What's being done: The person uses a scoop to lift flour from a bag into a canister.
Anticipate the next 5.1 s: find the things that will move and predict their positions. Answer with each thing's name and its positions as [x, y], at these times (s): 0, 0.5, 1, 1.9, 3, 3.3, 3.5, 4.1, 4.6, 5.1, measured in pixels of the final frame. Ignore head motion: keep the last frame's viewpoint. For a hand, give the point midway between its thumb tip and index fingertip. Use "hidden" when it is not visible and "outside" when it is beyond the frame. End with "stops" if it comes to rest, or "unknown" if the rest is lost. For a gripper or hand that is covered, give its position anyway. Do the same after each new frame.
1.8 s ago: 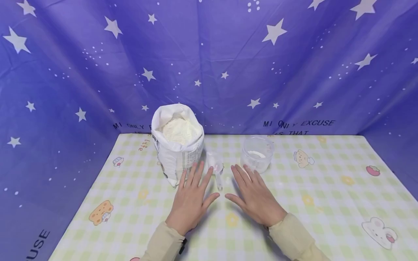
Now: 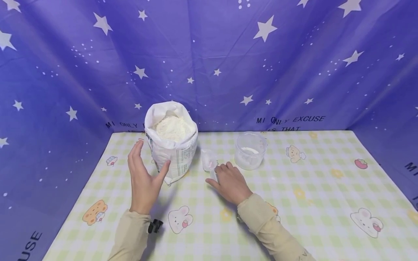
translucent plastic scoop: [209, 163] [209, 163] [209, 163] [211, 161] [218, 156] [218, 152] [220, 147] [220, 131] [215, 126] [210, 124]
right hand: [218, 178] [219, 177] [221, 177] [225, 168] [239, 150] [243, 144] [246, 140] [244, 125] [237, 119] [232, 116]

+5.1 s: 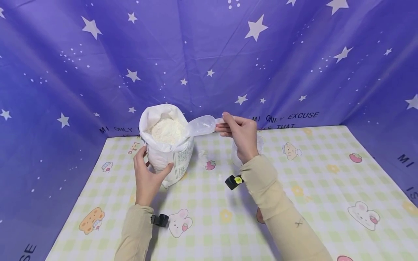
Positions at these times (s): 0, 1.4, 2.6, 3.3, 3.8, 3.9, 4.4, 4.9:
translucent plastic scoop: [205, 125] [188, 128] [178, 134] [174, 135] [173, 135] [174, 135] [175, 134] [175, 132]
right hand: [226, 116] [206, 119] [193, 125] [188, 126] [187, 127] [188, 126] [194, 125] [196, 125]

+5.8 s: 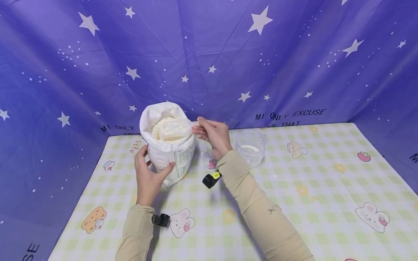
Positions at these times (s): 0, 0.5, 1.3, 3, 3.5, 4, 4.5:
translucent plastic scoop: [179, 128] [181, 127] [184, 126] [216, 125] [228, 124] [239, 124] [246, 124]
right hand: [201, 120] [203, 120] [207, 119] [241, 120] [255, 120] [266, 120] [273, 121]

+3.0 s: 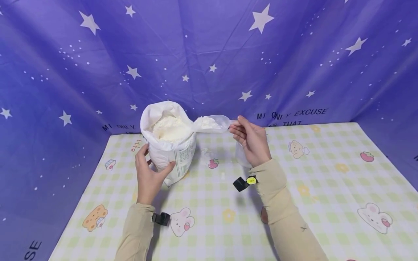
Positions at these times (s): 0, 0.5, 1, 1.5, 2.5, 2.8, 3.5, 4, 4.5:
translucent plastic scoop: [216, 124] [228, 124] [240, 123] [247, 124] [269, 127] [270, 129] [270, 131] stops
right hand: [242, 119] [256, 120] [267, 119] [274, 120] [295, 122] [296, 122] [294, 119] [291, 118] [291, 117]

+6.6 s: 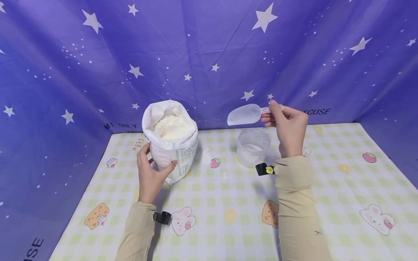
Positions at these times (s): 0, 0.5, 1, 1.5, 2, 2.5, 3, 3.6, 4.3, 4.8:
translucent plastic scoop: [248, 114] [228, 113] [217, 112] [205, 115] [198, 117] [191, 118] [184, 122] [177, 126] stops
right hand: [274, 105] [251, 105] [239, 104] [226, 105] [216, 107] [209, 107] [198, 109] [187, 112] [183, 115] [188, 115]

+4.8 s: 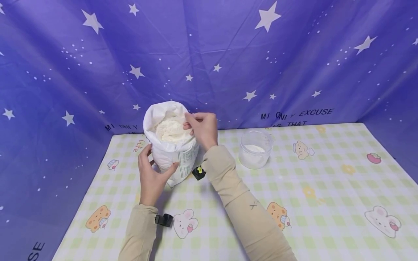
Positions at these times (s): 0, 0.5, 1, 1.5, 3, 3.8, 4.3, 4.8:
translucent plastic scoop: [177, 130] [181, 128] [183, 128] [188, 126] [228, 124] [255, 124] [265, 126] [271, 128]
right hand: [189, 116] [198, 116] [206, 119] [212, 118] [254, 118] [284, 120] [294, 121] [300, 121]

